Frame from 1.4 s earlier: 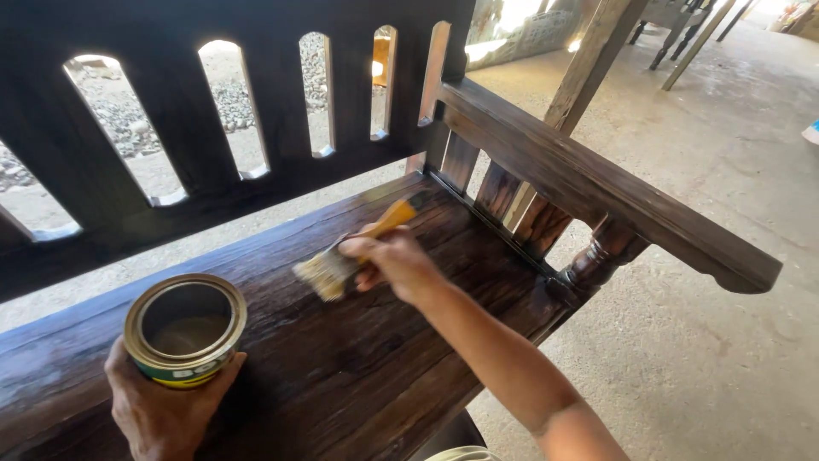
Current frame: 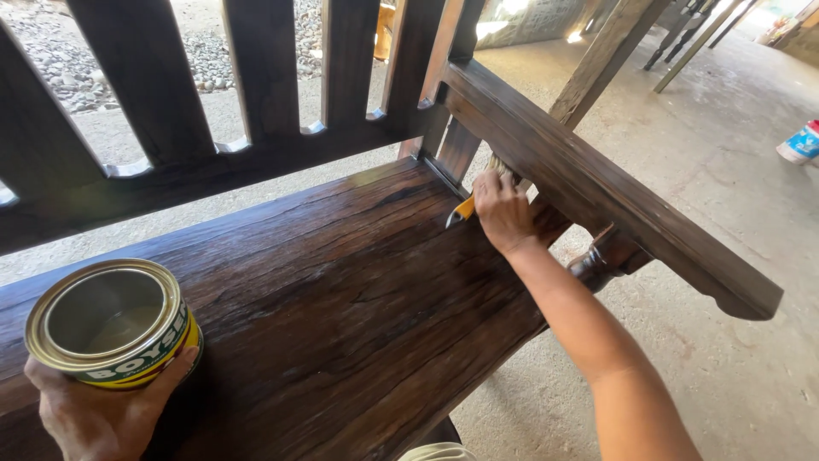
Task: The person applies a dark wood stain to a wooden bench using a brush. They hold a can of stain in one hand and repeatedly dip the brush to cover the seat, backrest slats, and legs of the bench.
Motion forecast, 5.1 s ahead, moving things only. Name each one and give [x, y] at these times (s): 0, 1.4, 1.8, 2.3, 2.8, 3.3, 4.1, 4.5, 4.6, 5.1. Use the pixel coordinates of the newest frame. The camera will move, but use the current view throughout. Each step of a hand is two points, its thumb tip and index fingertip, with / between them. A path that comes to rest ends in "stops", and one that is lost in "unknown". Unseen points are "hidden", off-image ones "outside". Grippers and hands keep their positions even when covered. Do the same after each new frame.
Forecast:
yellow-handled paintbrush: [481, 195] [441, 178] [442, 146] [444, 146] [441, 144] [441, 145] [451, 145] [444, 149] [447, 140] [437, 148]
yellow and green can of wood stain: [115, 327] [127, 320] [114, 336] [107, 329] [115, 328] [119, 331] [108, 337] [92, 333] [92, 336] [94, 342]
left hand: [191, 351]/[69, 318] [158, 332]/[34, 303] [144, 346]/[56, 325] [137, 349]/[52, 325] [138, 354]/[55, 327] [140, 360]/[60, 332] [167, 340]/[70, 303] [166, 356]/[67, 323] [170, 359]/[78, 326] [172, 364]/[77, 335]
right hand: [482, 184]/[485, 177] [437, 171]/[445, 170] [446, 137]/[450, 134] [446, 131]/[453, 121] [438, 132]/[448, 130] [446, 137]/[451, 129] [444, 149]/[445, 140] [437, 160]/[452, 152] [435, 155]/[451, 151] [435, 157]/[443, 156]

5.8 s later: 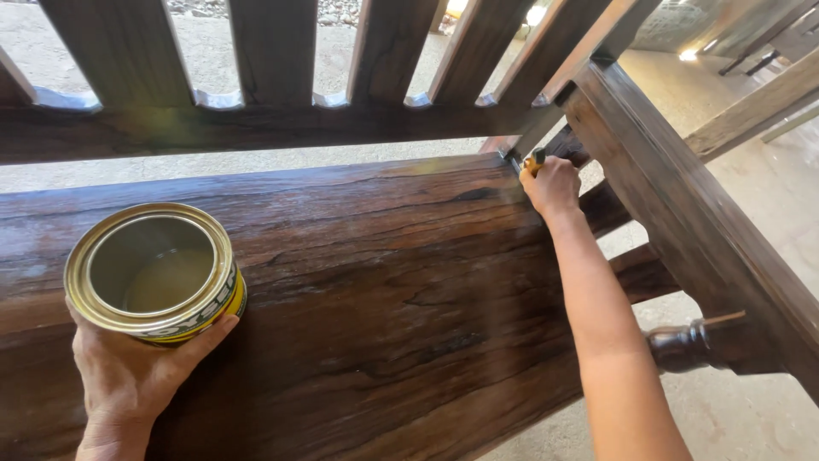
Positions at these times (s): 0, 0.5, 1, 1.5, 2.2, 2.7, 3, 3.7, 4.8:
yellow-handled paintbrush: [534, 163] [538, 169] [537, 169] [514, 181] [535, 174] [534, 178] [535, 160] [540, 189] [562, 249]
yellow and green can of wood stain: [155, 274] [154, 274] [164, 268] [158, 269] [167, 270] [158, 265] [152, 263] [170, 272] [153, 255]
left hand: [225, 314]/[125, 265] [225, 316]/[129, 262] [231, 312]/[126, 255] [226, 318]/[136, 253] [229, 316]/[127, 254] [227, 312]/[151, 249] [230, 316]/[151, 247] [232, 318]/[120, 260] [217, 303]/[96, 249]
right hand: [524, 167]/[538, 168] [541, 160]/[548, 158] [537, 157]/[545, 159] [515, 176]/[522, 177] [541, 166]/[551, 160] [546, 162]/[553, 160] [541, 145]/[550, 141] [545, 177]/[553, 179] [562, 237]/[575, 235]

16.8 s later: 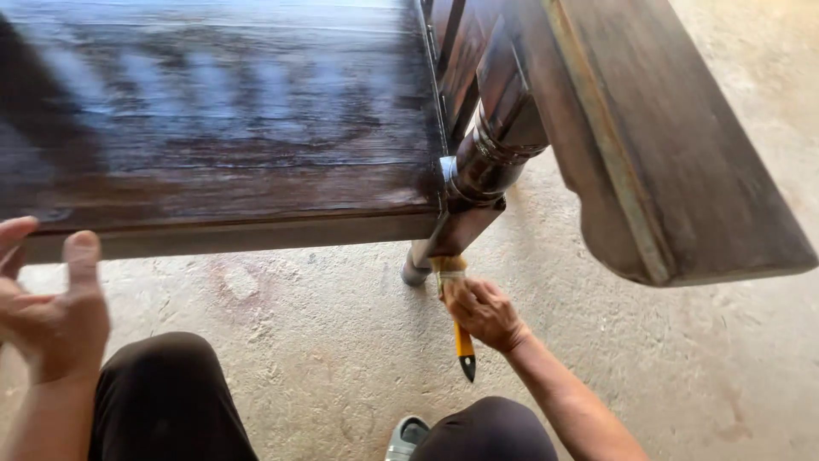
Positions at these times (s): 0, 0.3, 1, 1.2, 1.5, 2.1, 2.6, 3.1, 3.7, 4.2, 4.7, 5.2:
yellow-handled paintbrush: [458, 314] [433, 310] [440, 319] [427, 327] [458, 293] [463, 305] [411, 312] [337, 274] [337, 265] [347, 308] [367, 262] [350, 272]
left hand: [75, 259]/[38, 247] [32, 267]/[130, 279] [74, 328]/[113, 301] [78, 322]/[110, 323] [105, 361]/[130, 316] [116, 341]/[144, 338] [94, 348]/[123, 344] [28, 357]/[67, 346] outside/[28, 356] outside/[26, 351] outside/[13, 344] [6, 356]/[35, 338]
right hand: [449, 301]/[445, 288] [432, 303]/[427, 298] [428, 304]/[433, 296] [422, 317]/[420, 307] [438, 287]/[440, 280] [439, 284]/[453, 279] [406, 304]/[407, 297] [345, 277]/[341, 269] [339, 260]/[348, 262] [350, 288]/[343, 279] [375, 249]/[375, 239] [337, 262]/[346, 258]

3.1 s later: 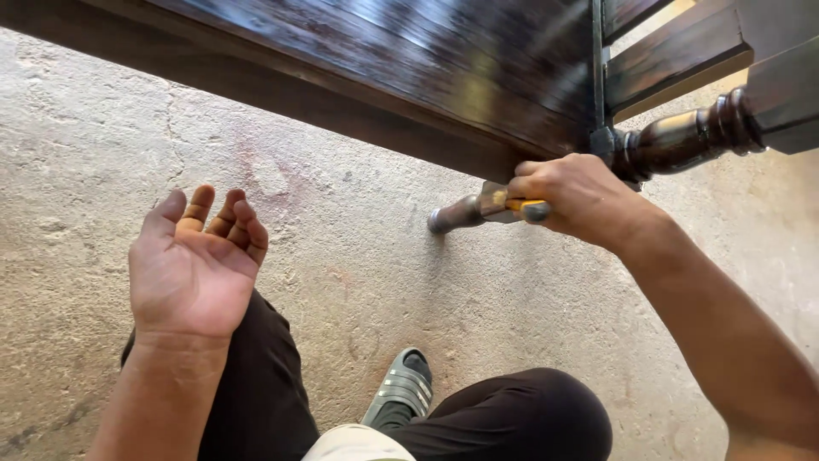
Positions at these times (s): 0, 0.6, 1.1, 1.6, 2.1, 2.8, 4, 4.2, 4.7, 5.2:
yellow-handled paintbrush: [517, 204] [520, 195] [504, 239] [453, 195] [468, 202] [490, 234] [519, 236] [513, 236] [499, 233] [489, 241]
left hand: [175, 194]/[204, 193] [128, 195]/[164, 192] [127, 194]/[169, 187] [106, 187]/[149, 172] [135, 184]/[173, 172] [239, 205]/[266, 204] [243, 204]/[267, 203] [239, 202]/[263, 200] [242, 198]/[264, 195] [236, 198]/[261, 194]
right hand: [528, 209]/[523, 200] [529, 192]/[535, 196] [513, 220]/[511, 209] [467, 185]/[470, 174] [455, 188]/[466, 186] [483, 226]/[493, 220] [524, 219]/[529, 219] [517, 218]/[522, 217] [495, 227]/[503, 224] [482, 240]/[488, 235]

